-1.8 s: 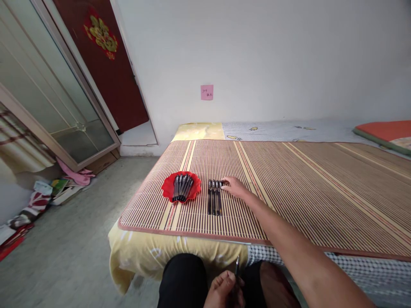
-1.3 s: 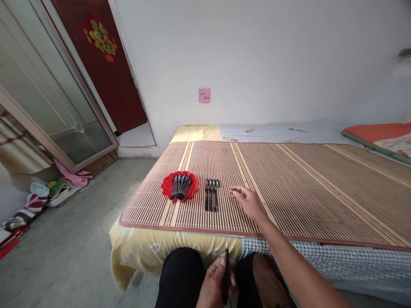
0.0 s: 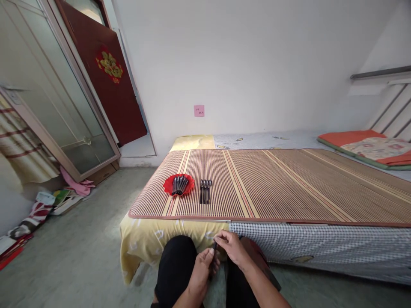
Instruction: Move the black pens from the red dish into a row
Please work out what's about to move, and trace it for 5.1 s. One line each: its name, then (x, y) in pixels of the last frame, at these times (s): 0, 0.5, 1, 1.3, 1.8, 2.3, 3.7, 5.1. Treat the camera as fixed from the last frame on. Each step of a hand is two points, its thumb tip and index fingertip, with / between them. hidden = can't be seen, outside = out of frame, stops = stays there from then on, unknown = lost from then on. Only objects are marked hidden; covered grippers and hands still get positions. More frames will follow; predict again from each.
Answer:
black pen barrel: (213, 255) (213, 256) (212, 259) (213, 258) (213, 247) (213, 247) (212, 234) (215, 242)
thin pen refill: hidden hidden hidden hidden hidden hidden (228, 228) (219, 253)
left hand: (215, 247)/(217, 258) (214, 246)/(217, 259) (213, 244)/(218, 258) (217, 247)/(219, 258) (216, 241)/(215, 251) (215, 235)/(219, 248) (224, 233)/(218, 238) (216, 230)/(221, 240)
right hand: (214, 236)/(216, 243) (213, 237)/(215, 244) (214, 238)/(212, 243) (214, 237)/(212, 243) (216, 233)/(214, 234) (218, 228)/(218, 231) (232, 214)/(233, 217) (215, 226)/(217, 229)

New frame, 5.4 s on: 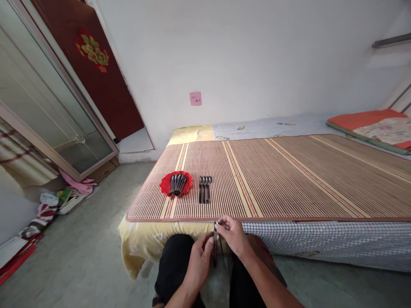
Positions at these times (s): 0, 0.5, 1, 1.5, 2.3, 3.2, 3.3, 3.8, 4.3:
black pen barrel: (215, 246) (215, 200) (213, 198) (212, 196) stops
thin pen refill: (222, 246) (219, 198) (217, 196) (216, 195) stops
left hand: (212, 236)/(217, 233) (181, 243)/(183, 238) stops
right hand: (215, 223)/(218, 225) (214, 187)/(217, 189) unknown

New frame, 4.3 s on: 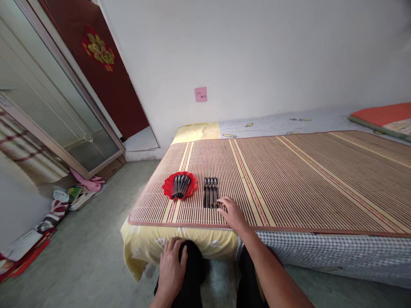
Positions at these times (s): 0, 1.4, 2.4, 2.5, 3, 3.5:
right hand: (219, 208)/(215, 200) (221, 208)/(218, 201) (219, 207)/(218, 200) (219, 207)/(218, 200) (225, 203)/(221, 200) (228, 282)/(223, 274)

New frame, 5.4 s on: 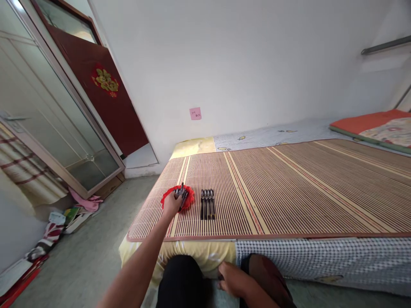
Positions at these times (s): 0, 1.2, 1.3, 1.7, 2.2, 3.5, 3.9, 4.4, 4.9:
black pen barrel: (180, 193) (214, 274) (212, 274) (214, 273) (221, 283) (225, 270) stops
black pen cap: (182, 186) (216, 253) (215, 255) (218, 255) (231, 242) (219, 192) stops
left hand: (182, 196)/(181, 200) (218, 271)/(215, 272) (217, 269)/(216, 274) (217, 266)/(217, 277) (222, 282)/(221, 292) (223, 272)/(224, 281) stops
right hand: (221, 288)/(218, 279) (213, 255)/(218, 258) (212, 257)/(217, 260) (215, 256)/(219, 260) (230, 240)/(230, 243) (219, 194)/(217, 191) (218, 193)/(216, 190) (218, 192)/(216, 190) (220, 197)/(216, 192)

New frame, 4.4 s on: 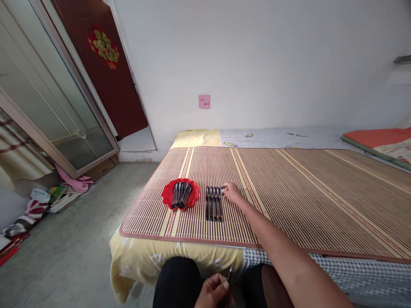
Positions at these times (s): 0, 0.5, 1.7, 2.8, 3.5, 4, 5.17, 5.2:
black pen barrel: (229, 277) (229, 278) (220, 279) (220, 287) (221, 287) (220, 291) (216, 293) (216, 293)
left hand: (227, 280)/(224, 288) (228, 281)/(225, 288) (226, 283)/(218, 282) (225, 280)/(222, 286) (225, 280)/(221, 283) (222, 274)/(228, 289) (223, 279)/(226, 290) (224, 281)/(226, 291)
right hand: (223, 190)/(220, 187) (224, 196)/(220, 190) (220, 264)/(223, 268) (224, 263)/(220, 268) (225, 263)/(220, 268) (224, 264)/(221, 267) (239, 258)/(237, 257) (237, 259)/(235, 258)

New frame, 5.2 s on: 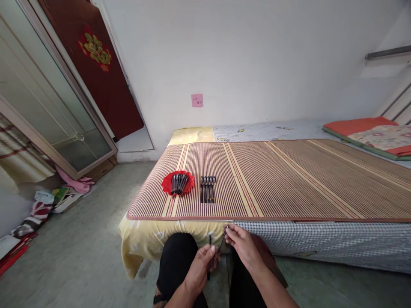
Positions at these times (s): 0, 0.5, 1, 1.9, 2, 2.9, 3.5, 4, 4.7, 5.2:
black pen barrel: (209, 256) (209, 252) (212, 255) (217, 198) stops
thin pen refill: (222, 240) (220, 243) (218, 260) (219, 196) stops
left hand: (216, 246)/(218, 255) (216, 247)/(218, 255) (212, 244)/(222, 252) (208, 238)/(218, 249) (208, 238)/(218, 248) (211, 239)/(219, 251) stops
right hand: (225, 228)/(224, 230) (223, 229)/(220, 229) (212, 235)/(213, 238) (215, 185)/(218, 187) unknown

